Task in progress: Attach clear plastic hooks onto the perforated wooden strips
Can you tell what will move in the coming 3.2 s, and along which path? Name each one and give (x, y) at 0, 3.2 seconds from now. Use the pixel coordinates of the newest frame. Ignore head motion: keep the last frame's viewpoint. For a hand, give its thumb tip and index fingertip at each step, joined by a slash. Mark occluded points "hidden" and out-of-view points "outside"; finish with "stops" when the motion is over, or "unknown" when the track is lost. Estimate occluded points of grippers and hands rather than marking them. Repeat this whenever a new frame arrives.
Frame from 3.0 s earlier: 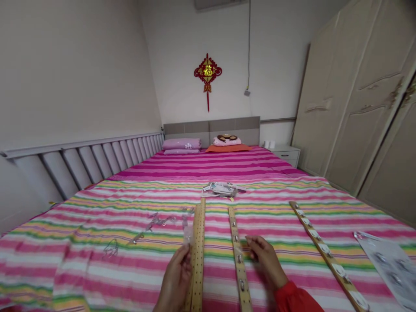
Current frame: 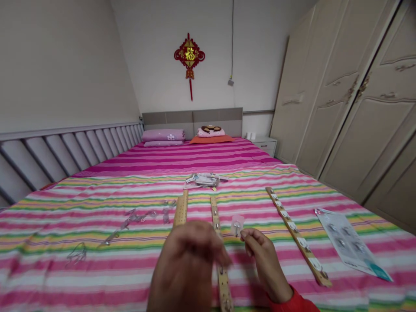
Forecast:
clear plastic hook: (237, 225) (214, 200)
right hand: (242, 231)/(242, 236) (228, 210)/(230, 217)

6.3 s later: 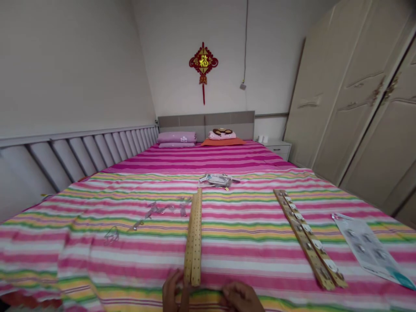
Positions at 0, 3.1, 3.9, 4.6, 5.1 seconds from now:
clear plastic hook: (138, 225) (157, 237) (179, 243) (183, 237) (189, 241)
clear plastic hook: hidden hidden (168, 240) (164, 245) (161, 248)
left hand: (186, 281)/(183, 272) (151, 242)/(152, 239) (168, 253)/(172, 247) (158, 247)/(161, 239) (159, 250)/(161, 242)

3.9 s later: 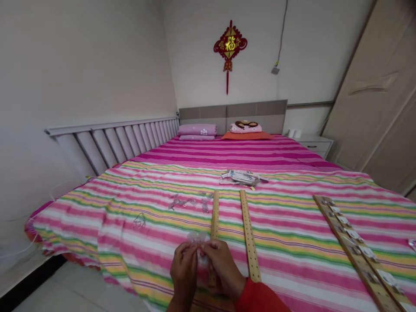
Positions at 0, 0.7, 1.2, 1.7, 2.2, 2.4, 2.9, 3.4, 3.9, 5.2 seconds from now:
clear plastic hook: (202, 240) (204, 234) (212, 240) (219, 244) (227, 241) (228, 243) (236, 247) (266, 287) outside (280, 305)
clear plastic hook: (194, 238) (189, 242) (185, 244) (186, 240) stops
left hand: (193, 250)/(196, 245) (182, 241)/(185, 234) (183, 245)/(185, 236) (170, 233)/(170, 230) (176, 218)/(178, 217) (170, 221)/(174, 221) (184, 230)/(184, 226) (235, 265)/(245, 265) (249, 280)/(261, 281) (263, 300)/(257, 303)
right hand: (202, 244)/(203, 254) (207, 239)/(207, 247) (215, 247)/(216, 255) (220, 251)/(221, 258) (227, 249)/(230, 261) (228, 251)/(229, 261) (237, 256)/(237, 264) (263, 290)/(267, 300) (289, 311)/outside (276, 285)/(266, 272)

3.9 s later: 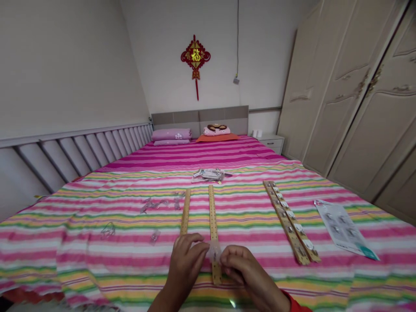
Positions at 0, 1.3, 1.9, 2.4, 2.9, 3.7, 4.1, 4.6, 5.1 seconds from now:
clear plastic hook: (214, 253) (214, 255) (217, 282) (221, 259) (218, 262) (215, 266) (215, 266) (217, 269) (219, 263)
left hand: (201, 249)/(208, 246) (212, 261)/(208, 266) (209, 284)/(207, 288) (208, 247)/(209, 241) (209, 256)/(209, 261) (217, 251)/(216, 265) (218, 253)/(213, 267) (218, 251)/(212, 265) unknown
right hand: (222, 258)/(224, 265) (219, 247)/(214, 240) (214, 272)/(214, 282) (225, 256)/(227, 264) (221, 266)/(221, 268) (219, 270)/(220, 271) (219, 271)/(222, 272) unknown

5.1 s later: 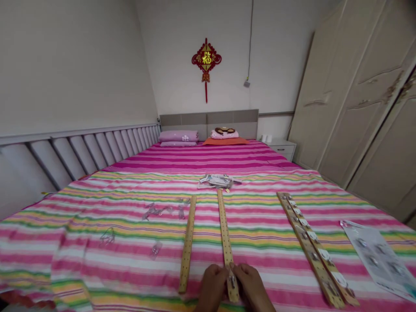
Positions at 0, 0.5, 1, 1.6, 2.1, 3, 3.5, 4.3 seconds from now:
clear plastic hook: (156, 249) (156, 249) (154, 249) (187, 253) (229, 296) (235, 278) (231, 259) (229, 252)

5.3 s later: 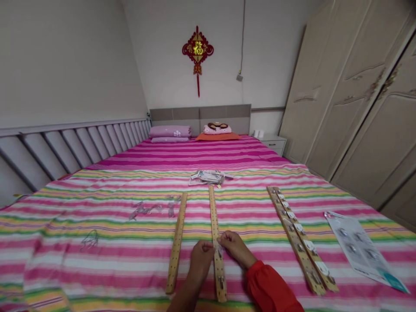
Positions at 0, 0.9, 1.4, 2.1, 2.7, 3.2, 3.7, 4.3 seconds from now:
clear plastic hook: (171, 211) (171, 211) (171, 211) (170, 210) (167, 218) (166, 226) (162, 232) (151, 229)
left hand: (215, 248)/(213, 247) (214, 248)/(212, 246) (180, 223)/(182, 222) (167, 216)/(169, 216) (163, 223)/(160, 228) (162, 230)/(158, 229) (159, 235)/(158, 230) (149, 236)/(147, 230)
right hand: (217, 237)/(225, 243) (217, 240)/(223, 234) (221, 231)/(223, 237) (221, 231)/(223, 237) (221, 232)/(224, 237) (190, 221)/(189, 219) (166, 220)/(162, 220) (167, 220)/(165, 226)

